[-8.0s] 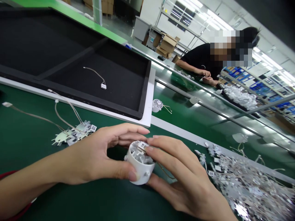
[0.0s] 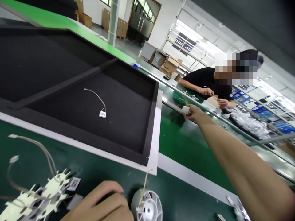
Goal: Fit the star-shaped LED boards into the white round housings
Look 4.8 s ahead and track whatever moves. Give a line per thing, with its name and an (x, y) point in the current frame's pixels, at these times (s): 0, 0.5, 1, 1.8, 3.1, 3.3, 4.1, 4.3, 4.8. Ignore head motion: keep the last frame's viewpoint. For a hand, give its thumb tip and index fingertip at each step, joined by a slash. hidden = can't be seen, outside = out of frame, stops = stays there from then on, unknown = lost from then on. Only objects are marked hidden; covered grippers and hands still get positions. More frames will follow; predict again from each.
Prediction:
white round housing: hidden (184, 107) (191, 111) (191, 111) hidden hidden hidden hidden hidden
white round housing: (147, 207) (147, 207) (147, 207) (145, 184) (151, 195) (150, 195) (143, 195) stops
star-shaped LED board: (55, 186) (55, 186) (55, 186) (55, 186) (55, 186) (55, 186) outside outside outside

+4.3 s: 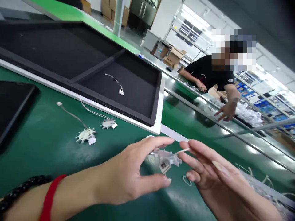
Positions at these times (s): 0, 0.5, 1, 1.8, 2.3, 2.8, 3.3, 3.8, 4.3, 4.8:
star-shaped LED board: (166, 159) (166, 156) (169, 177) (164, 168) (164, 163) (166, 168) (167, 175) (163, 174) (165, 172) (177, 152)
left hand: (168, 176)/(174, 142) (174, 170)/(176, 167) (180, 204)/(179, 195) (178, 152)/(177, 174) (173, 151)/(176, 159) (178, 160)/(177, 161) (175, 169)/(174, 169) (180, 174)/(168, 170) (172, 165)/(166, 161) (149, 157)/(162, 141)
right hand: (212, 157)/(189, 142) (188, 167)/(188, 158) (179, 190)/(170, 178) (175, 178)/(175, 161) (179, 174)/(176, 175) (178, 171)/(176, 175) (174, 171)/(171, 185) (172, 172)/(165, 184) (172, 170)/(169, 182) (183, 156)/(179, 166)

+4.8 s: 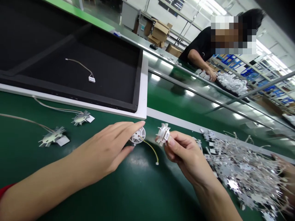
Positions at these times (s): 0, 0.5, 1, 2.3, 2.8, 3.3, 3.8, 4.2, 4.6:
white round housing: (137, 134) (138, 141) (139, 145) stops
star-shaped LED board: (163, 134) (148, 144) (148, 144) (164, 133) (144, 143) (142, 144) (141, 144) stops
left hand: (132, 146)/(144, 126) (135, 145)/(145, 134) (138, 147)/(145, 139) (139, 149)/(147, 135) (140, 150)/(145, 129) (140, 148)/(144, 135) (140, 148)/(142, 138) stops
right hand: (165, 137)/(163, 148) (150, 147)/(155, 155) (149, 147)/(153, 153) (161, 139)/(155, 139) (147, 142)/(145, 149) (146, 141)/(149, 153) (142, 145)/(153, 154) (142, 144)/(155, 154) (150, 142)/(148, 147)

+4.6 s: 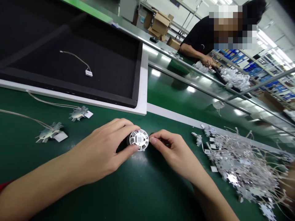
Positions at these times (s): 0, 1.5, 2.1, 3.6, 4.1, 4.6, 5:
white round housing: (138, 141) (147, 142) (148, 149) (164, 62) (159, 61) (166, 60) (166, 60)
white round housing: hidden hidden hidden (169, 81) (169, 81) (167, 80) (147, 108)
left hand: (140, 143)/(142, 133) (141, 150)/(144, 130) (145, 145)/(145, 135) unknown
right hand: (150, 138)/(148, 143) (150, 143)/(146, 144) (145, 155)/(146, 136) (165, 66)/(171, 65) (166, 58)/(167, 63) (164, 84)/(168, 85) (164, 117)/(152, 106)

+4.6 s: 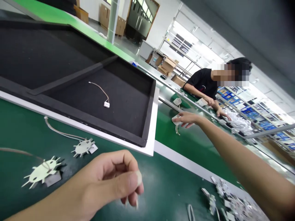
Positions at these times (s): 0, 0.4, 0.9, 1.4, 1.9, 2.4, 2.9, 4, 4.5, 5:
white round housing: (177, 120) (171, 175) outside outside outside outside outside (180, 104) stops
left hand: (146, 173)/(135, 190) (146, 199)/(144, 174) outside/(162, 193) outside outside outside outside/(153, 189) unknown
right hand: (172, 120)/(175, 120) (176, 169)/(163, 150) outside outside outside outside outside (178, 105)/(183, 104) (175, 104)/(177, 102) (188, 125)/(190, 126)

